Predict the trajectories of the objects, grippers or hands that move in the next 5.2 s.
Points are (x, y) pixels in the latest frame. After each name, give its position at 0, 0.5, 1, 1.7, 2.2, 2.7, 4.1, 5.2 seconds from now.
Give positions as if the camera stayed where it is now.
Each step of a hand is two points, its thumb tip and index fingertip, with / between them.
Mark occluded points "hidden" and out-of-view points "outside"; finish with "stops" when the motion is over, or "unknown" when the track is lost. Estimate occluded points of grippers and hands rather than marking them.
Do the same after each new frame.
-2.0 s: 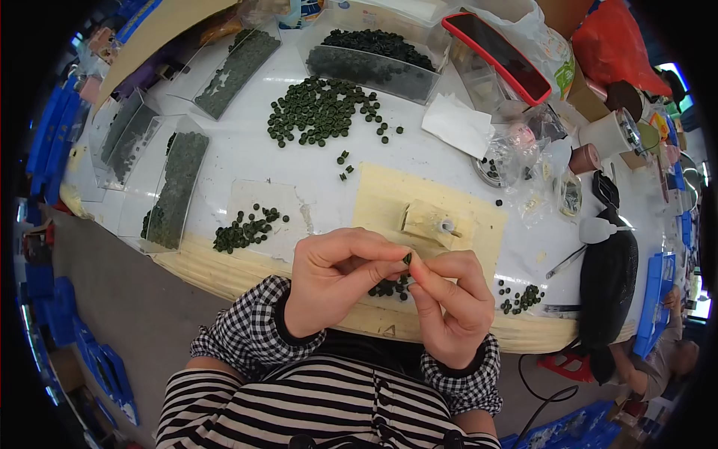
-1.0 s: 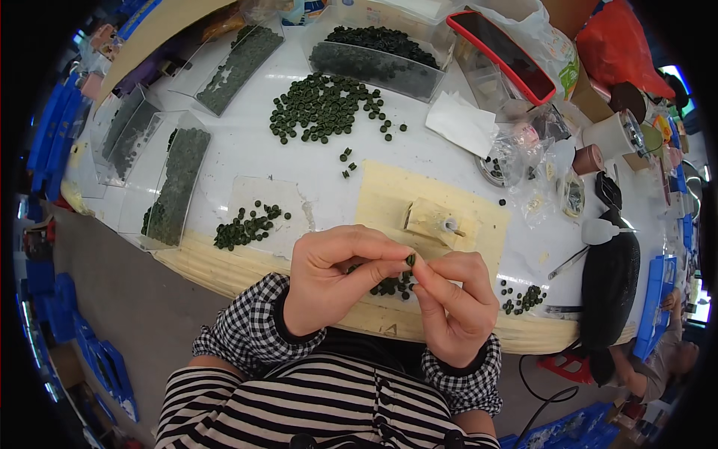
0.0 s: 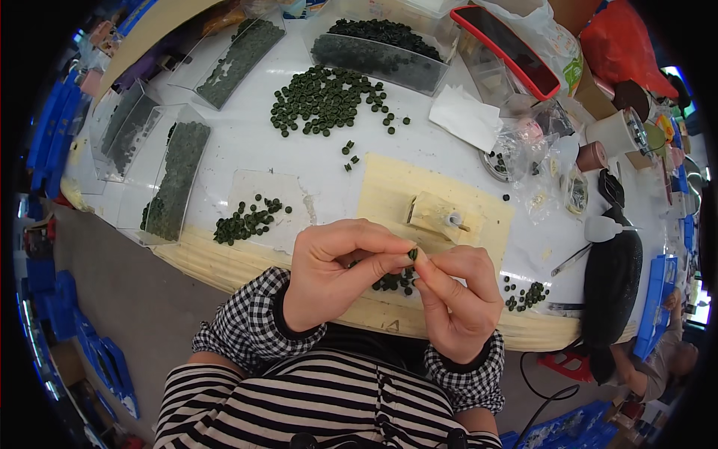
small dark green bead: (413, 254) (413, 253) (417, 255) (343, 145) hidden hidden hidden hidden
small dark green bead: hidden hidden hidden (334, 267) (338, 266) (343, 243) (420, 244) (417, 244)
thin glue applicator needle with wooden handle: (462, 227) (462, 227) (462, 227) (462, 227) (462, 227) (462, 227) (456, 244) (454, 223)
left hand: (394, 262)/(409, 247) (394, 262)/(409, 247) (400, 265)/(413, 247) (334, 153)/(339, 145) (330, 266)/(326, 250) (343, 249)/(345, 237) (399, 234)/(426, 230) (402, 251)/(417, 230)
right hand: (413, 278)/(415, 252) (414, 278)/(416, 252) (419, 279)/(422, 254) (422, 274)/(426, 249) (420, 275)/(423, 252) (451, 266)/(457, 246) (463, 246)/(466, 236) (421, 271)/(426, 241)

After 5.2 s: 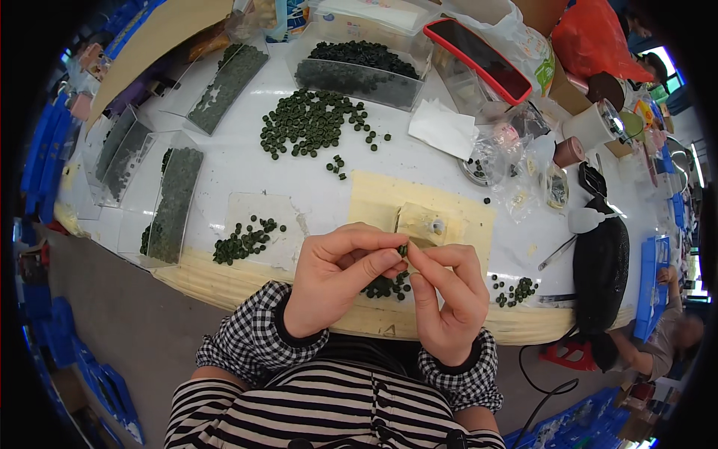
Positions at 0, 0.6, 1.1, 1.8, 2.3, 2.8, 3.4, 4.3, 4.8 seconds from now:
left hand: (390, 259)/(403, 238) (388, 263)/(400, 242) (388, 267)/(400, 247) (390, 268)/(405, 247) (389, 269)/(404, 248) (388, 267)/(404, 247) (388, 270)/(401, 250) (322, 176)/(324, 164) (327, 281)/(329, 263)
right hand: (410, 276)/(411, 247) (409, 276)/(408, 250) (407, 277)/(406, 253) (409, 281)/(408, 253) (408, 280)/(408, 255) (406, 279)/(408, 253) (404, 283)/(403, 256) (420, 273)/(423, 251) (439, 275)/(444, 254)

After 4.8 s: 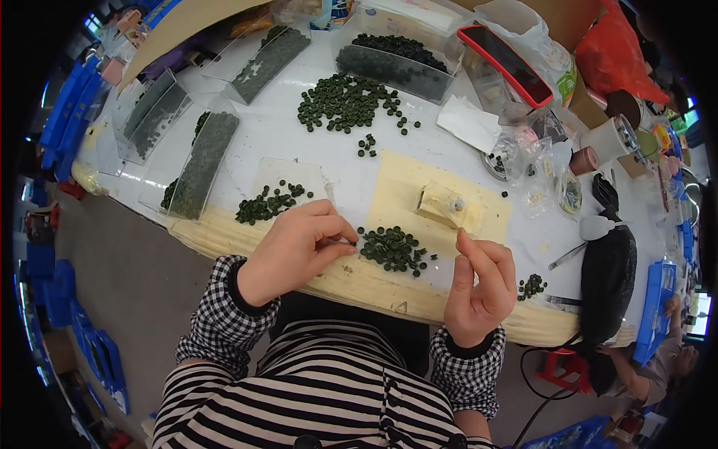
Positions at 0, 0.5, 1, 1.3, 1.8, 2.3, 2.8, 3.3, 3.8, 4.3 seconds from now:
small dark green bead: (353, 244) (423, 217) (425, 216) (424, 216) (424, 214) (419, 214) (421, 217) (429, 220) stops
thin glue applicator needle with wooden handle: (455, 208) (459, 203) (472, 220) (465, 221) (458, 220) (471, 206) stops
left hand: (347, 252)/(351, 235) (415, 228)/(428, 205) (407, 223)/(422, 212) (404, 223)/(419, 212) (404, 222)/(419, 211) (407, 229)/(413, 210) (411, 235)/(413, 214) (412, 240)/(421, 222) stops
right hand: (456, 254)/(463, 231) (463, 218)/(471, 200) (476, 224)/(480, 212) (468, 224)/(470, 215) (457, 222)/(460, 216) (470, 211)/(481, 208) (450, 242)/(458, 220) (426, 252)/(433, 222) (424, 254)/(429, 223) (421, 257)/(426, 226)

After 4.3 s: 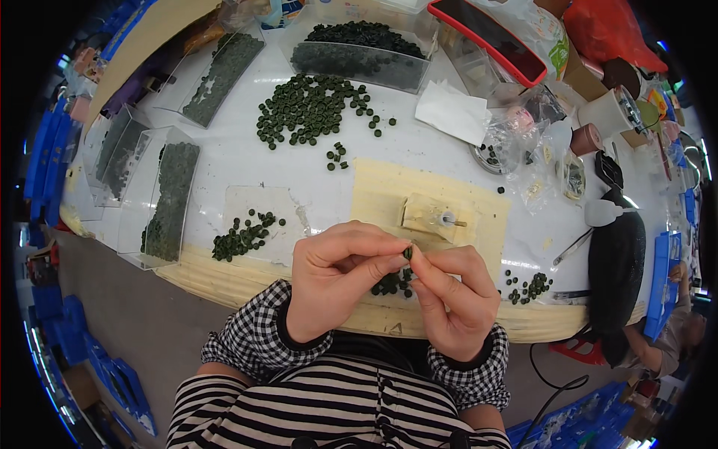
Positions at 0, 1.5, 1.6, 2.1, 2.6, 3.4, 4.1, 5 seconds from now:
left hand: (393, 263)/(404, 246) (397, 263)/(407, 242) (394, 262)/(407, 243) (396, 262)/(410, 243) (400, 267)/(409, 243) (403, 271)/(406, 257) (359, 211)/(359, 201) (394, 376)/(429, 360)
right hand: (410, 279)/(410, 252) (413, 277)/(414, 249) (414, 279)/(413, 252) (413, 283)/(412, 257) (415, 279)/(418, 252) (416, 275)/(418, 249) (429, 273)/(432, 252) (368, 376)/(382, 374)

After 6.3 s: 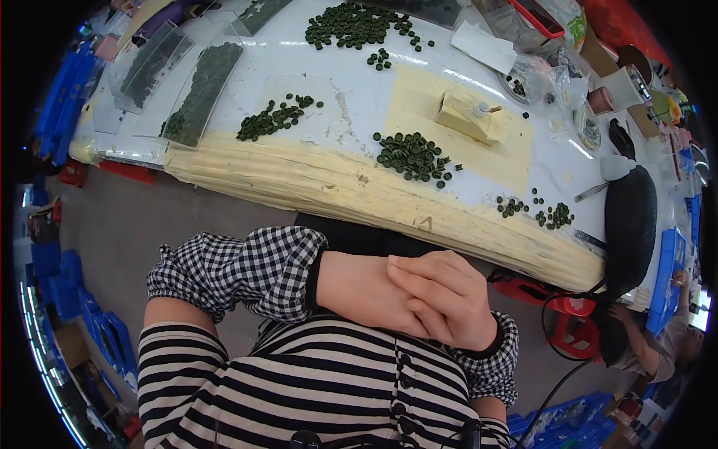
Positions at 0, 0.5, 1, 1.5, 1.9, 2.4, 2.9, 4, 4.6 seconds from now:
small dark green bead: (377, 136) (377, 136) (399, 129) (449, 128) (450, 138) (451, 139) (444, 124) (449, 123) (450, 128)
thin glue applicator needle with wooden handle: (494, 109) (494, 109) (494, 109) (508, 110) (504, 115) (498, 118) (498, 107) stops
left hand: (412, 332)/(426, 332) (366, 147)/(370, 134) (382, 124)/(402, 117) (428, 113)/(454, 126) (432, 116)/(456, 140) (433, 117)/(458, 141) (427, 117)/(443, 118) (437, 137)/(447, 114) (436, 143)/(446, 122)
right hand: (402, 301)/(396, 270) (443, 285)/(440, 259) (518, 202)/(525, 183) (510, 124)/(522, 112) (520, 115)/(508, 116) (505, 122)/(502, 116) (498, 115)/(508, 112) (455, 156)/(458, 116) (453, 161)/(456, 121)

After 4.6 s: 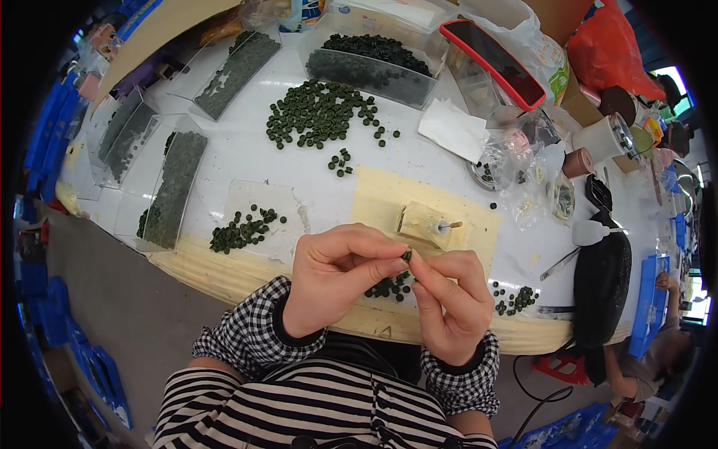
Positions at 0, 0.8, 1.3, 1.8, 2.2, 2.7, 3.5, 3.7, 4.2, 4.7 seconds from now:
small dark green bead: (406, 256) (410, 260) (409, 264) (410, 261) (412, 259) (412, 258) (414, 259) (412, 260) (412, 260) (339, 188)
left hand: (393, 268)/(402, 250) (395, 271)/(403, 253) (393, 273)/(404, 260) (394, 273)/(405, 256) (395, 270)/(406, 252) (397, 270)/(407, 252) (397, 272)/(406, 254) (398, 271)/(408, 253) (396, 271)/(408, 251) (332, 196)/(341, 181)

